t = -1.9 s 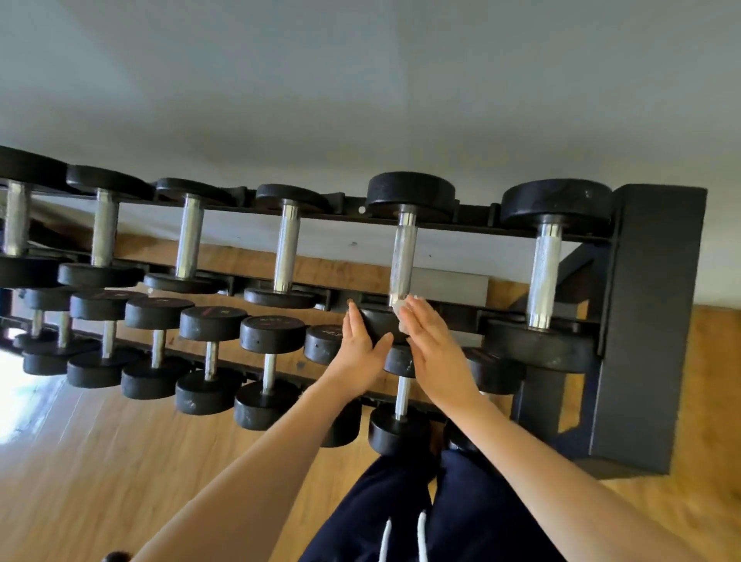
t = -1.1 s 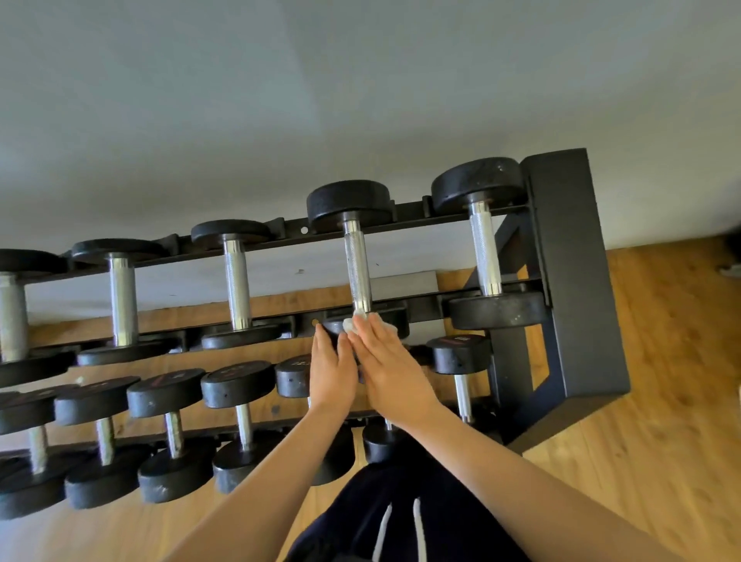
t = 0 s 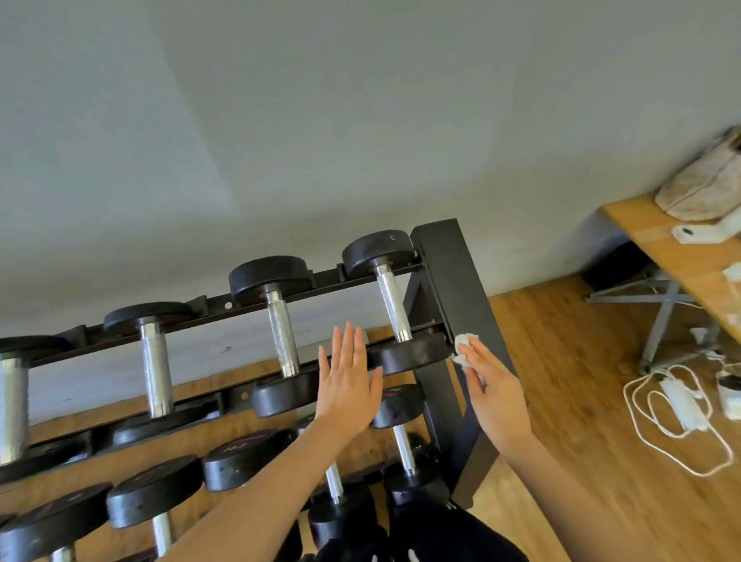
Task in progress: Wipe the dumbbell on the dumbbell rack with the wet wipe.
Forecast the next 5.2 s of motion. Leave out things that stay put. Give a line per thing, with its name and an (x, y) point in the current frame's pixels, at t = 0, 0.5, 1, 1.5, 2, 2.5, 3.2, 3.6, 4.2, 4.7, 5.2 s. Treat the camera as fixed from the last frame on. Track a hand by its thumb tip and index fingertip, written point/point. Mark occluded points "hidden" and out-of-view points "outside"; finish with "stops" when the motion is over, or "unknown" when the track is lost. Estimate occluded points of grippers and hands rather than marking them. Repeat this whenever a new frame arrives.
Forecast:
white wet wipe: (463, 346) (437, 290) (390, 234) (378, 232) (381, 236) (366, 239) (385, 228) (385, 226) (370, 238) (389, 229) (376, 243)
left hand: (376, 359)/(353, 321) (405, 315)/(384, 275) (382, 273)/(356, 236) (387, 283)/(355, 235) (388, 284)/(358, 236) (334, 268)/(327, 228) (311, 280)/(321, 261) (309, 274)/(312, 258) (305, 282)/(301, 274) (307, 277)/(305, 269) (307, 278)/(308, 269)
right hand: (465, 371)/(460, 345) (443, 315)/(434, 287) (402, 243)/(387, 225) (383, 260)/(374, 242) (378, 268)/(362, 247) (364, 272)/(342, 247) (375, 267)/(373, 237) (377, 264)/(377, 234) (369, 288)/(355, 256) (367, 262)/(368, 240) (367, 277)/(358, 259)

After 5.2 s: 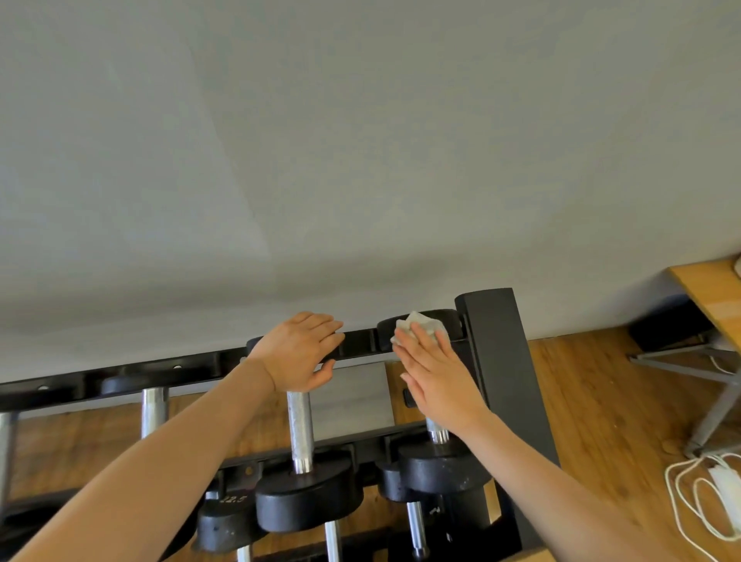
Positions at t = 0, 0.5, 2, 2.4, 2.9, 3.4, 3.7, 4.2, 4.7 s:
white wet wipe: (420, 324) (422, 305) (470, 445) (475, 449) (469, 447) (440, 454) (443, 462) (449, 453) hidden
left hand: (335, 363)/(336, 341) (331, 364)/(329, 349) (368, 474)/(366, 431) (369, 474)/(367, 433) (364, 479)/(356, 448) (365, 466)/(361, 434) (402, 497)/(394, 453) (464, 532)/(427, 491) (477, 457)/(402, 442)
right hand: (406, 368)/(396, 339) (410, 332)/(417, 304) (447, 478)/(462, 433) (453, 486)/(459, 443) (448, 469)/(456, 431) (440, 483)/(427, 451) (459, 474)/(438, 462) (478, 474)/(445, 473) (439, 402)/(417, 394)

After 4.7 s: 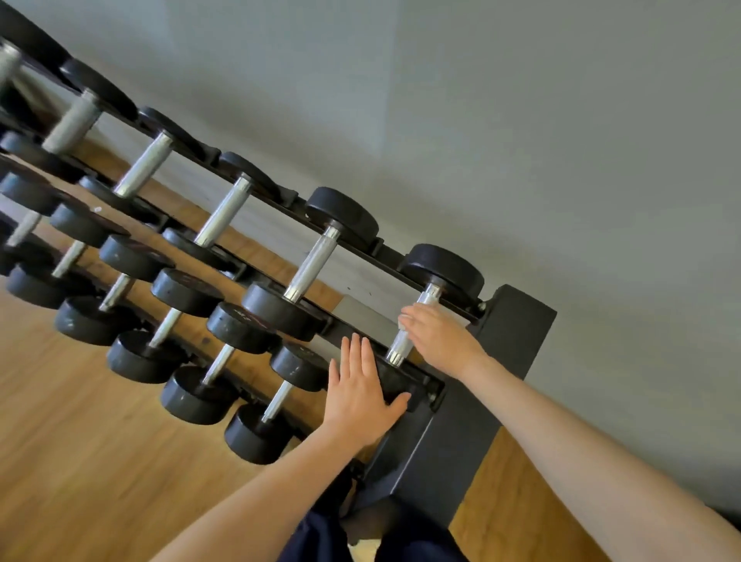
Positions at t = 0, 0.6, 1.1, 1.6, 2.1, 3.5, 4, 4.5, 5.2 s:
right hand: (413, 338)/(402, 317) (444, 333)/(415, 314) (421, 361)/(403, 329) (407, 351)/(377, 324) (422, 331)/(387, 303) (408, 348)/(388, 323) (426, 329)/(401, 322) (416, 332)/(398, 316) (386, 344)/(379, 344)

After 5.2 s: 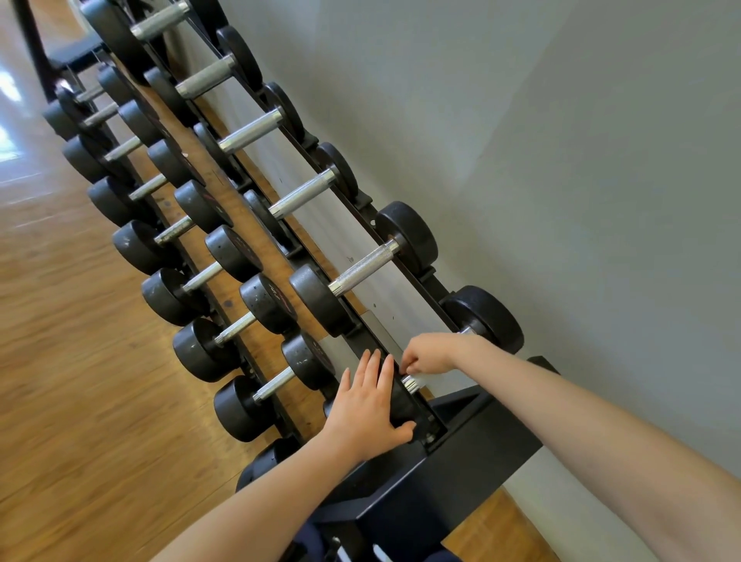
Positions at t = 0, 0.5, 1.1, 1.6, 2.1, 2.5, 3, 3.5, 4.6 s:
white wet wipe: (436, 357) (439, 355) (446, 367) (440, 365) (426, 373) (454, 361) (439, 375) (443, 370) (450, 368)
right hand: (408, 368)/(399, 366) (438, 344)/(425, 335) (463, 347)/(470, 339) (455, 354)/(450, 350) (439, 363)/(433, 365) (460, 344)/(459, 339) (441, 349)/(437, 352) (446, 351)/(443, 350) (450, 346)/(446, 341)

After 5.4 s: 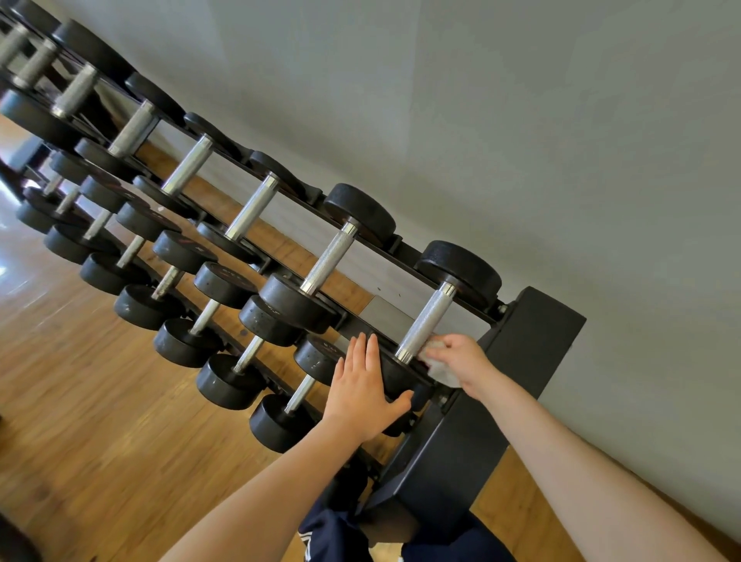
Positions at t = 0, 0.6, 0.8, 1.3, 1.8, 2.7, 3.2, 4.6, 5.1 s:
white wet wipe: (438, 369) (420, 323) (407, 337) (431, 328) (439, 336) hidden hidden (437, 337) hidden
right hand: (425, 349)/(419, 344) (416, 319)/(415, 305) (406, 330)/(401, 317) (427, 372)/(399, 355) (427, 376)/(401, 355) (439, 324)/(434, 295) (444, 340)/(438, 294) (433, 378)/(402, 356) (431, 388)/(403, 360)

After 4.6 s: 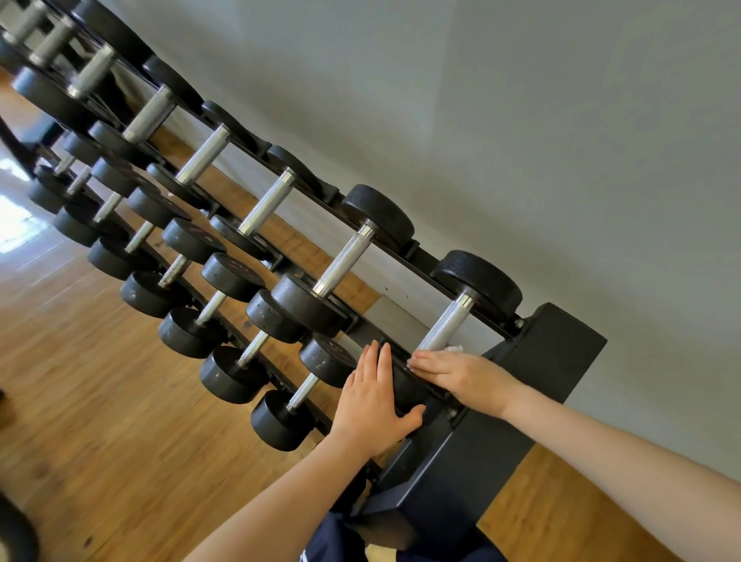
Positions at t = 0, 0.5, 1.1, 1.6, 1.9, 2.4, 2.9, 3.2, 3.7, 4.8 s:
white wet wipe: (452, 350) hidden hidden (409, 382) (351, 467) (314, 479) (373, 428) hidden hidden (385, 426)
left hand: (424, 398)/(386, 333) (425, 399)/(385, 334) (420, 401)/(387, 336) (341, 415)/(334, 358) (327, 505)/(325, 437) (265, 497)/(283, 449) (296, 446)/(302, 418) (334, 423)/(342, 395) (355, 424)/(354, 395) (350, 433)/(351, 392)
right hand: (445, 391)/(414, 366) (442, 402)/(415, 372) (434, 398)/(419, 365) (417, 412)/(412, 379) (366, 493)/(354, 457) (323, 491)/(330, 455) (373, 443)/(377, 425) (365, 408)/(378, 396) (362, 408)/(380, 396) (375, 419)/(398, 412)

